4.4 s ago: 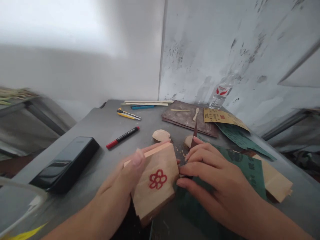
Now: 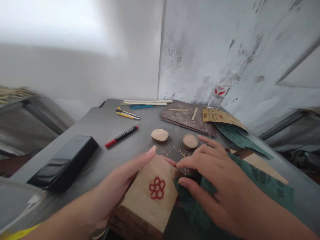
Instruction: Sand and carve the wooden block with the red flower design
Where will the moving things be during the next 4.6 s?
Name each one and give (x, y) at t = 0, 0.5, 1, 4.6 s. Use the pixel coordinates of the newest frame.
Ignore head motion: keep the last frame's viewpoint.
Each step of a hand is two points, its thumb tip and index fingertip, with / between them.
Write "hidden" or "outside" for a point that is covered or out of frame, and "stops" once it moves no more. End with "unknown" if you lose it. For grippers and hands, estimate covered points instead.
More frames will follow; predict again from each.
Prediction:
wooden block with red flower: (149, 195) (148, 181) (147, 168) (153, 197)
green sandpaper sheet: (245, 183) (244, 180) (245, 180) (212, 207)
right hand: (184, 176)/(177, 175) (182, 178)/(176, 178) (179, 185)/(176, 189) (185, 174)/(191, 185)

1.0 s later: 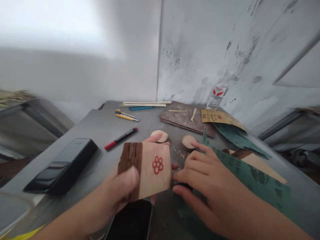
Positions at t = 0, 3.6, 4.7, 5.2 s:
wooden block with red flower: (146, 170) (152, 198) (150, 202) (149, 201)
green sandpaper sheet: (242, 180) (210, 207) (236, 191) (238, 195)
left hand: (144, 153)/(157, 140) (140, 154)/(176, 165) (162, 159)/(173, 157) unknown
right hand: (177, 186)/(175, 190) (184, 175)/(189, 186) (171, 204)/(178, 216) (170, 205)/(179, 218)

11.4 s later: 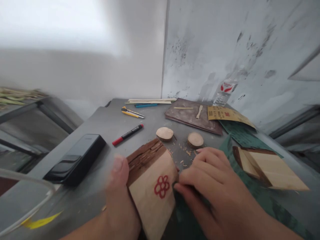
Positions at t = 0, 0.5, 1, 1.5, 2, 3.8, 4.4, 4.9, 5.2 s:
wooden block with red flower: hidden (159, 188) (167, 189) (161, 184) (157, 200) (165, 189) (164, 185) (162, 181) (162, 184)
green sandpaper sheet: (242, 190) (220, 204) (226, 203) (242, 195) (239, 95) (208, 130) stops
dark red carving tool: hidden hidden hidden hidden (218, 176) (207, 180) (196, 179) (178, 186) (177, 185)
right hand: (179, 189)/(182, 207) (204, 161)/(206, 169) (208, 155)/(210, 160) (226, 134)/(227, 135) (292, 39)/(291, 39) (211, 178)/(210, 179) (192, 180)/(188, 189) (174, 204)/(165, 190) (188, 189)/(175, 194)

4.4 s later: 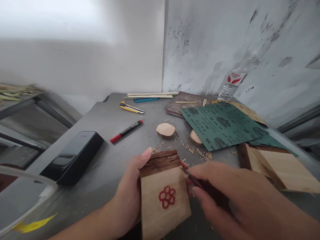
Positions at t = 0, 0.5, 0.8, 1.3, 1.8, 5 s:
dark red carving tool: (202, 187) (180, 190) (178, 190) (177, 190) (179, 193) (196, 169)
light wooden-handled carving tool: (243, 176) (243, 176) (243, 176) (243, 176) (243, 176) (194, 198)
left hand: (160, 150)/(183, 167) (166, 155)/(186, 156) (161, 155)/(181, 159) (156, 151)/(177, 157) (154, 156)/(173, 163) (169, 160)/(191, 161)
right hand: (197, 184)/(192, 195) (175, 210)/(166, 194) (193, 196)/(177, 198) (199, 193)/(181, 198) (204, 200)/(184, 204) (207, 199)/(191, 200)

